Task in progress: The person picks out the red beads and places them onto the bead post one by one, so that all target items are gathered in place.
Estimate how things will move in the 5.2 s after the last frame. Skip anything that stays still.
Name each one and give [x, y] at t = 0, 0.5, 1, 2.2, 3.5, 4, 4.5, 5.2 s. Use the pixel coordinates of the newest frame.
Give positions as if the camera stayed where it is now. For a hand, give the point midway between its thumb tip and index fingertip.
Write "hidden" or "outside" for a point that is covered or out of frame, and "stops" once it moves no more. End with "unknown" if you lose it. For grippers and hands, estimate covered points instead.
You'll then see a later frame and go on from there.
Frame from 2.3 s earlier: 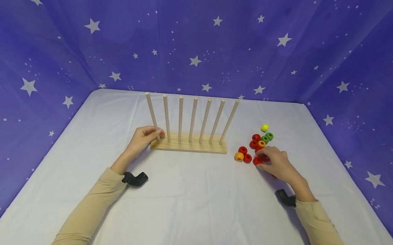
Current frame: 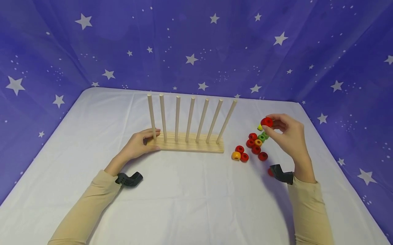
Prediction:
red wooden bead: [267, 123] [264, 113] [254, 102] [235, 101] [229, 114] [228, 118] [225, 123] [223, 129]
right hand: [265, 123] [262, 112] [252, 101] [233, 100] [227, 115] [226, 118] [224, 125] [220, 132]

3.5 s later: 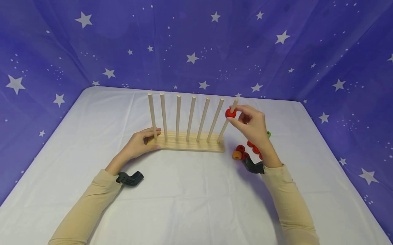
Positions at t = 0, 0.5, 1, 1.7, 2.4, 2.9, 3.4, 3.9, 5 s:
red wooden bead: [230, 114] [229, 118] [226, 122] [224, 129] [220, 136] [219, 139] stops
right hand: [229, 114] [227, 118] [225, 124] [221, 131] [219, 139] [218, 141] [219, 143] [223, 140] [243, 144]

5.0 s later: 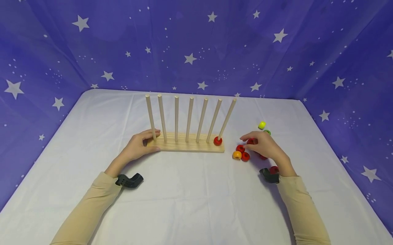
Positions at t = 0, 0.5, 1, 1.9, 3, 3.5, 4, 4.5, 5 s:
red wooden bead: [240, 148] [240, 148] [239, 147] [239, 146] [244, 135] [247, 123] [249, 113] [249, 103] [243, 98]
right hand: [243, 144] [241, 148] [239, 148] [239, 146] [243, 136] [246, 124] [249, 113] [249, 103] [241, 97]

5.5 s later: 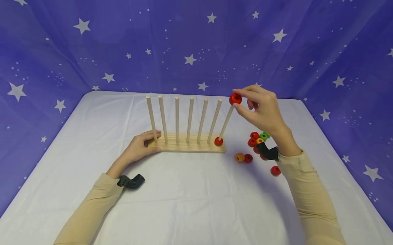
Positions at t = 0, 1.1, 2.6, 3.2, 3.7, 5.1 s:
red wooden bead: [235, 99] [232, 106] [223, 130] [221, 136] stops
right hand: [234, 98] [231, 106] [222, 133] [220, 138] [219, 140] [240, 144]

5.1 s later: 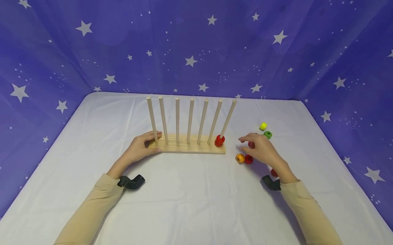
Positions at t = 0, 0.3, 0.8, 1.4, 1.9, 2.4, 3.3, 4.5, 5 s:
red wooden bead: [249, 159] [249, 159] [249, 159] [248, 159] [249, 157] [253, 143] [252, 117] [240, 99] [236, 100]
right hand: [240, 145] [246, 148] [251, 155] [248, 161] [248, 158] [253, 143] [252, 117] [239, 98] [235, 99]

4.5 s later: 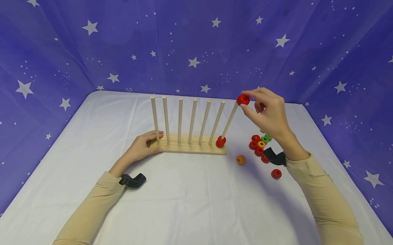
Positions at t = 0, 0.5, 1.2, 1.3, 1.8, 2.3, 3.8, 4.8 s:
red wooden bead: [243, 100] [239, 101] [237, 105] [237, 105] [236, 108] [232, 114] [223, 136] [223, 137]
right hand: [242, 100] [238, 101] [235, 105] [236, 105] [235, 107] [232, 116] [223, 138] [228, 137]

